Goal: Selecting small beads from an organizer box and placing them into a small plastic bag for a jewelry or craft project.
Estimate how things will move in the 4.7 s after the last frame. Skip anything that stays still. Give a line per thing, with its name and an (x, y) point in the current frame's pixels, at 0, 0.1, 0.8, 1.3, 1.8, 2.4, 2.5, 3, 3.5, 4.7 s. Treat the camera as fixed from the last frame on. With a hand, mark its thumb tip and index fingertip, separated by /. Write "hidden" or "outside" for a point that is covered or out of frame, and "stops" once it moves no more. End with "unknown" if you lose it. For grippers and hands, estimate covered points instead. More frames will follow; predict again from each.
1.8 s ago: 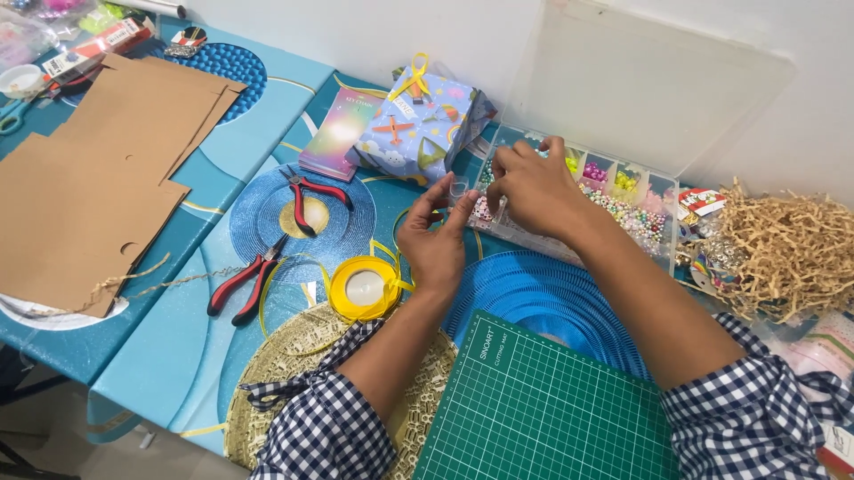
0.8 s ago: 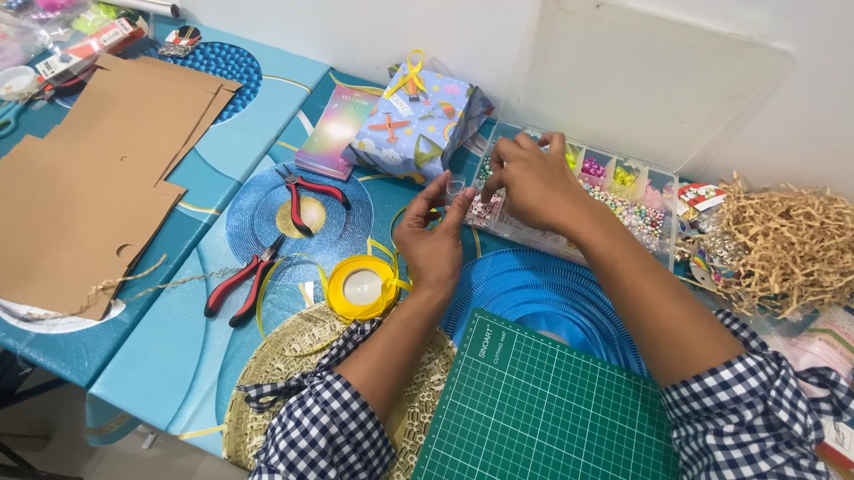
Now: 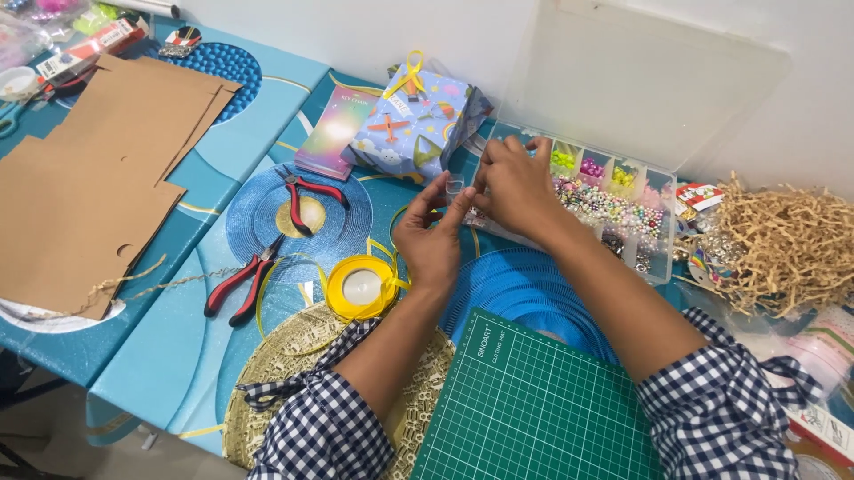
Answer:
small clear plastic bag: (454, 189) (453, 189) (467, 192) (474, 194) (503, 209) (536, 253) (517, 235) (496, 218) (512, 229) (522, 242)
left hand: (473, 190)/(445, 172) (473, 190)/(446, 172) (488, 199)/(456, 176) (492, 203)/(462, 179) (520, 220)/(495, 186) (551, 268)/(535, 235) (533, 249)/(514, 218) (508, 231)/(488, 202) (522, 244)/(504, 211) (535, 254)/(518, 226)
right hand: (478, 194)/(484, 196) (476, 194)/(483, 195) (481, 178)/(482, 173) (485, 175)/(485, 173) (518, 212)/(525, 193) (650, 251)/(653, 245) (626, 246)/(623, 241) (528, 232)/(523, 226) (539, 223)/(531, 219) (532, 229)/(528, 223)

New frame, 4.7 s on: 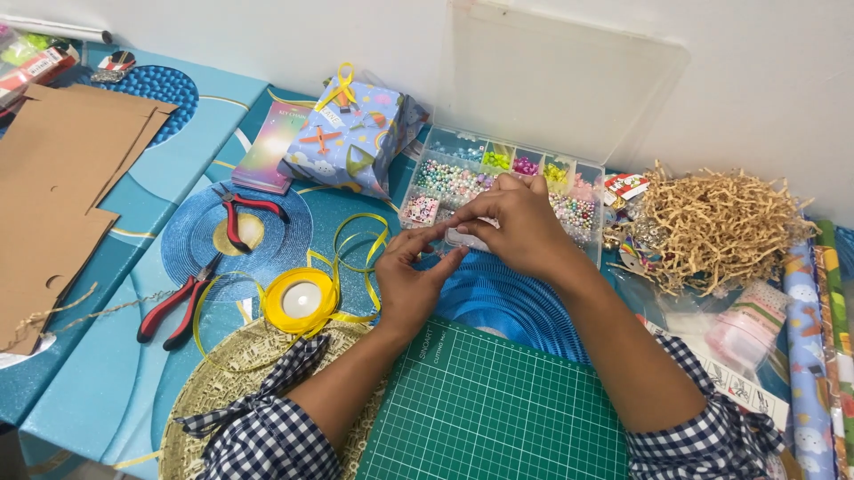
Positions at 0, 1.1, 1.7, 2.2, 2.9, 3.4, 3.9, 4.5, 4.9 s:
small clear plastic bag: (451, 240) (427, 213) (429, 216) (443, 225) (446, 231) (425, 212) (424, 211) (439, 223) (442, 228)
left hand: (463, 250)/(447, 224) (441, 224)/(421, 205) (444, 230)/(422, 208) (456, 236)/(433, 209) (459, 242)/(440, 213) (437, 223)/(414, 199) (435, 223)/(413, 200) (451, 234)/(429, 208) (452, 237)/(435, 211)
right hand: (459, 227)/(455, 221) (462, 236)/(460, 234) (464, 231)/(464, 233) (455, 207)/(453, 207) (451, 219)/(444, 219) (459, 230)/(452, 227) (454, 230)/(456, 227) (478, 198)/(475, 196) (446, 213)/(445, 213)

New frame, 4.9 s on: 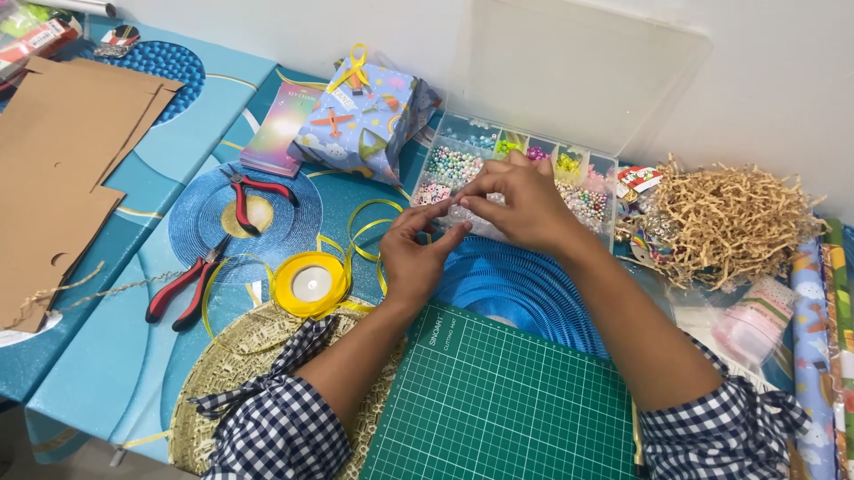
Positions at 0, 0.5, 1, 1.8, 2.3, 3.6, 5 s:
small clear plastic bag: (456, 216) (449, 206) (447, 205) (458, 219) (458, 218) (493, 246) (491, 244)
left hand: (466, 225)/(449, 199) (458, 218)/(437, 195) (457, 215)/(436, 193) (469, 228)/(451, 200) (467, 227)/(449, 202) (498, 262)/(488, 229) (498, 260)/(486, 228)
right hand: (462, 201)/(460, 200) (474, 203)/(471, 199) (467, 219)/(469, 215) (456, 209)/(457, 206) (461, 213)/(462, 207) (595, 182)/(583, 185) (536, 173)/(533, 172)

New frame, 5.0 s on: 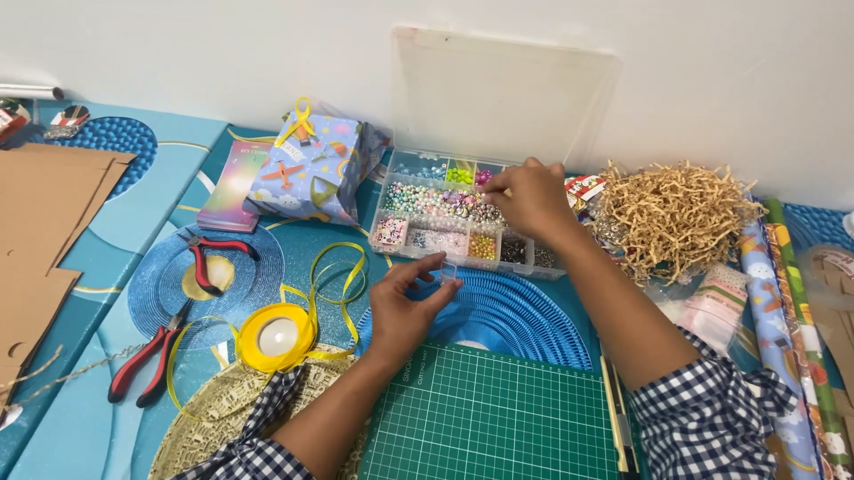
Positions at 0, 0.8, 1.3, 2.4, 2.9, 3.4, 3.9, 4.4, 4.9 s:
small clear plastic bag: (448, 272) (420, 247) (440, 277) (449, 277) stops
left hand: (457, 287)/(442, 257) (426, 256)/(419, 232) (450, 287)/(451, 259) (457, 297)/(455, 255) stops
right hand: (486, 196)/(483, 195) (440, 232)/(432, 218) (437, 259)/(429, 261) (559, 214)/(555, 213) (534, 209)/(532, 209) (527, 216)/(524, 217) (517, 208)/(515, 208) (518, 225)/(513, 229) (511, 226)/(504, 226)

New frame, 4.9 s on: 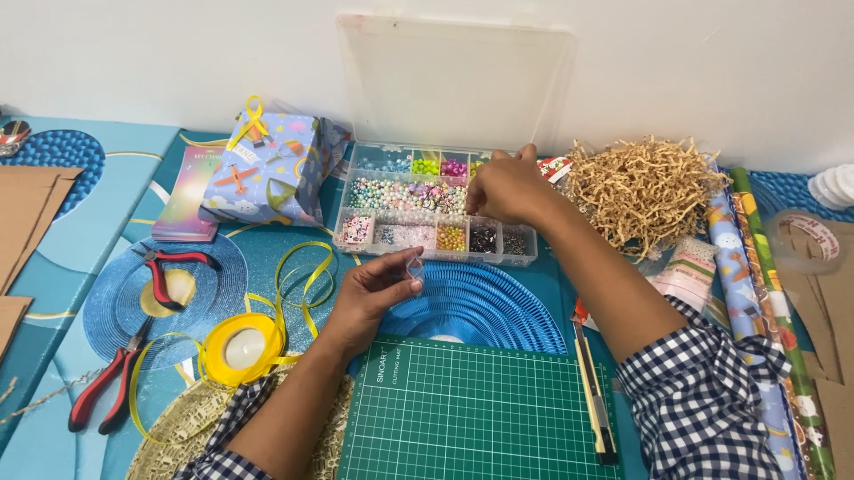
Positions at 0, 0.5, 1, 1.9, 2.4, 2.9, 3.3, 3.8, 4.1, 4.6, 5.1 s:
right hand: (480, 216)/(474, 217) (492, 205)/(484, 206) (485, 215)/(480, 213) (496, 206)/(491, 207) (492, 214)/(488, 215) (450, 210)/(444, 210) (407, 259)/(406, 259) (409, 244)/(401, 245) (516, 188)/(511, 183) (522, 210)/(528, 212) (521, 210)/(519, 214)

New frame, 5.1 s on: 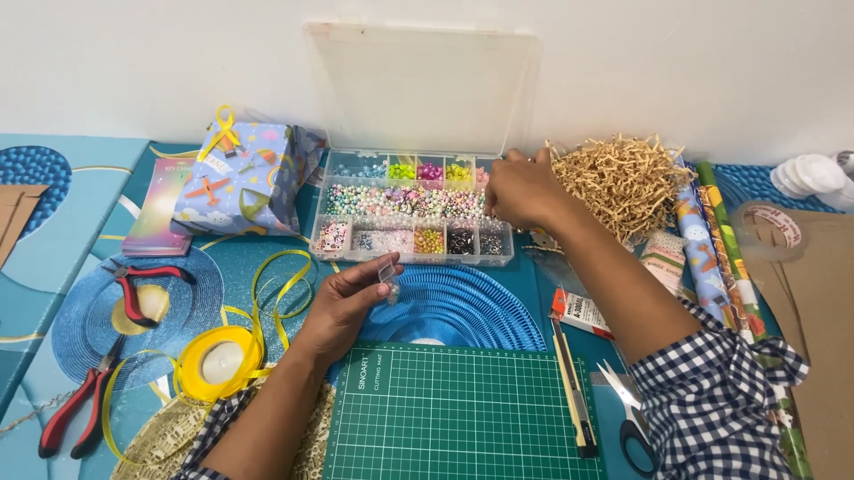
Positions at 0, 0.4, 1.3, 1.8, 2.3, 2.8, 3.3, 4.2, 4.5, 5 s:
right hand: (496, 211)/(494, 216) (496, 202)/(494, 206) (486, 202)/(486, 199) (372, 266)/(372, 261) (380, 267)/(381, 263) (493, 200)/(496, 201) (435, 237)/(436, 237) (420, 231)/(427, 235) (414, 232)/(416, 229) (402, 235)/(395, 231)

